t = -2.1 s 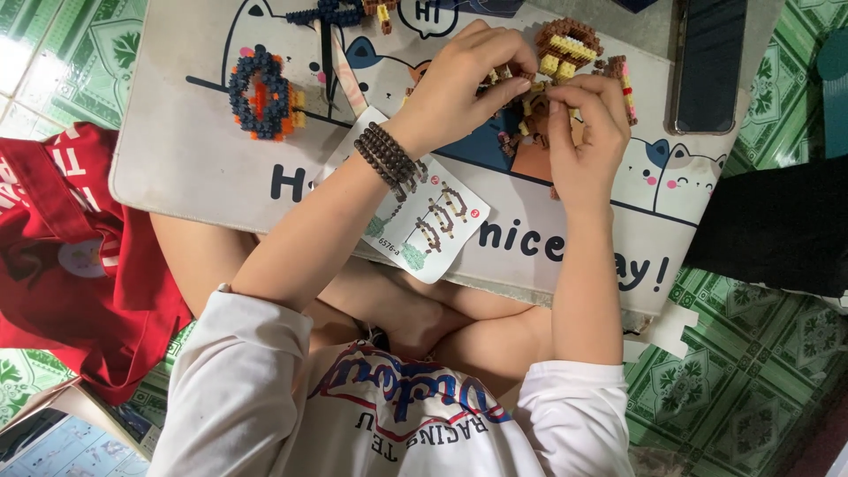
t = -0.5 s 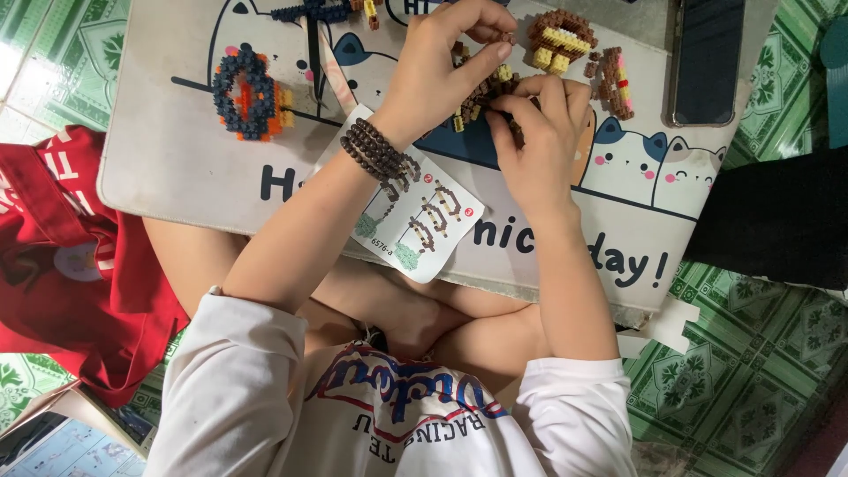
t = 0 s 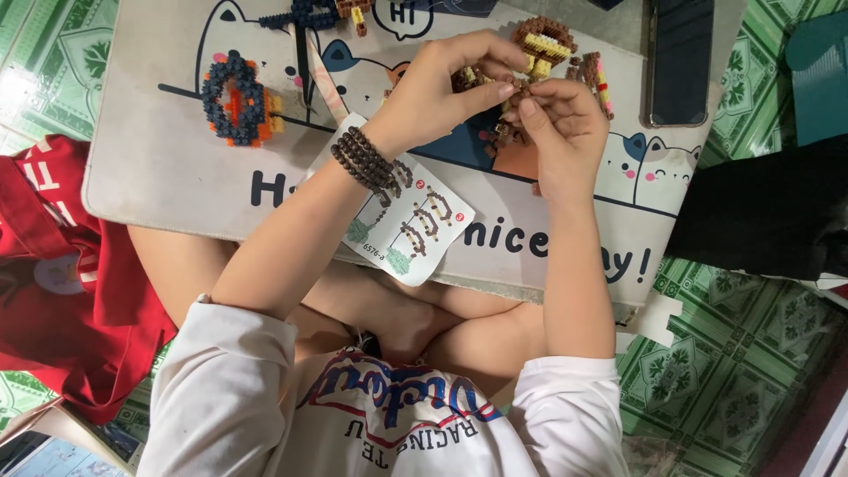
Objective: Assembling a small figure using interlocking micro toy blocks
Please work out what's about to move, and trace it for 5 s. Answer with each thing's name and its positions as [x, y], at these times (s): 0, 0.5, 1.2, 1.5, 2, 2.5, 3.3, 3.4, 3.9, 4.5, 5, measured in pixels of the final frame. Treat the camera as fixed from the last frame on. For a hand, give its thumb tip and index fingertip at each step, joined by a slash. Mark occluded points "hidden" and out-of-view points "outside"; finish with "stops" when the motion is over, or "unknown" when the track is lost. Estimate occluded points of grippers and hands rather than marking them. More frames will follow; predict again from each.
small brown micro block assembly: [518, 83] [525, 93] [525, 96] [526, 97] [524, 99] [523, 106] [533, 100] [531, 100] [535, 98] [530, 101] [521, 105]
left hand: [512, 84]/[524, 66] [519, 90]/[530, 82] [520, 96]/[531, 85] [520, 97]/[529, 85] [519, 97]/[529, 94] [518, 106]/[528, 101] [529, 98]/[549, 84] [530, 98]/[546, 83] [530, 98]/[545, 89] [529, 95]/[546, 87] [519, 98]/[534, 94]

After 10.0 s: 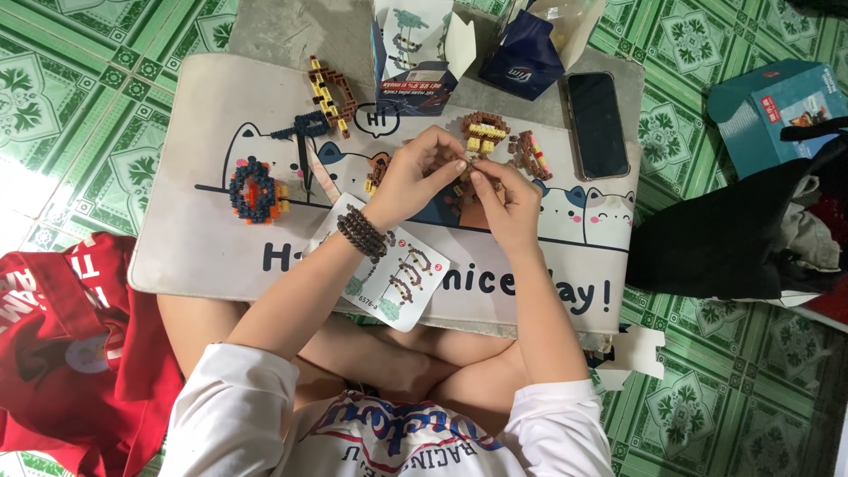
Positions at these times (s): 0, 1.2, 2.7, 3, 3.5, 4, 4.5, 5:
small brown micro block assembly: [469, 162] [447, 127] [461, 149] [462, 151] [472, 158] [459, 149] [464, 149] [469, 163]
left hand: [461, 161]/[464, 151] [438, 132]/[452, 114] [454, 140]/[462, 135] [456, 143]/[465, 138] [460, 150]/[471, 145] [452, 141]/[465, 134] [457, 146]/[469, 137] [460, 157]/[471, 145]
right hand: [478, 170]/[476, 162] [446, 197]/[450, 179] [455, 179]/[450, 176] [463, 171]/[460, 167] [484, 164]/[487, 155] [465, 171]/[462, 163] [460, 158]/[463, 160] [476, 173]/[493, 150]

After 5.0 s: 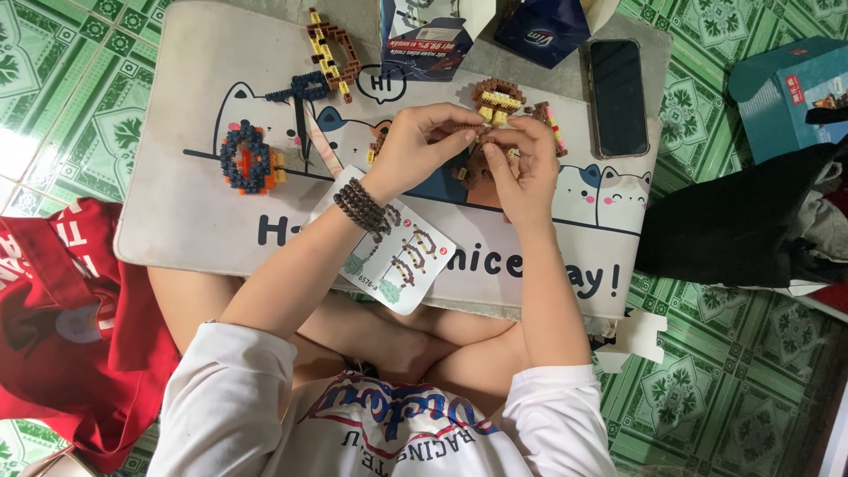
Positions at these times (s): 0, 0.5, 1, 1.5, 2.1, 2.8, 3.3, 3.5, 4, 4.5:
left hand: [472, 129]/[485, 115] [472, 133]/[485, 124] [471, 133]/[485, 125] [472, 134]/[486, 126] [472, 140]/[488, 134] [473, 137]/[486, 127] [469, 136]/[479, 131] [470, 133]/[478, 131] [469, 125]/[477, 114] [464, 119]/[474, 113]
right hand: [489, 147]/[509, 122] [486, 146]/[508, 116] [485, 149]/[510, 116] [487, 146]/[514, 112] [487, 153]/[515, 117] [487, 149]/[500, 124] [483, 150]/[492, 133] [485, 149]/[496, 129] [486, 147]/[488, 136] [457, 168]/[457, 162]

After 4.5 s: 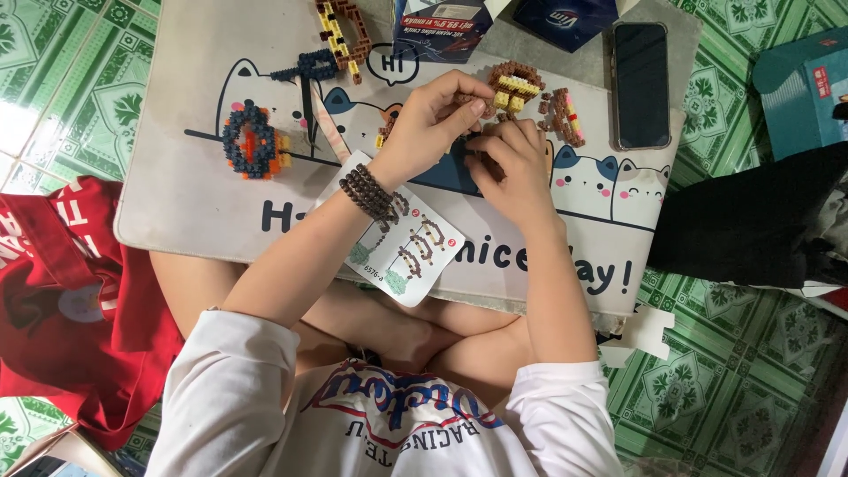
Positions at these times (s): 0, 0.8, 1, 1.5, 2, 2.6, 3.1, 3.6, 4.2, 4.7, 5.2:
small brown micro block assembly: [489, 109] [490, 110] [489, 112] [489, 111] [480, 101] [484, 104] [487, 104] [497, 114] [498, 119] stops
left hand: [481, 103]/[491, 97] [482, 105]/[493, 99] [484, 106]/[494, 100] [484, 105]/[493, 100] [471, 94]/[484, 84] [475, 95]/[494, 91] [481, 101]/[487, 89] [487, 111]/[494, 98] [488, 117]/[496, 103] stops
right hand: [470, 155]/[470, 149] [460, 159]/[464, 123] [471, 152]/[466, 136] [485, 147]/[475, 136] [503, 132]/[490, 128] [487, 142]/[487, 142] [504, 130]/[506, 112] stops

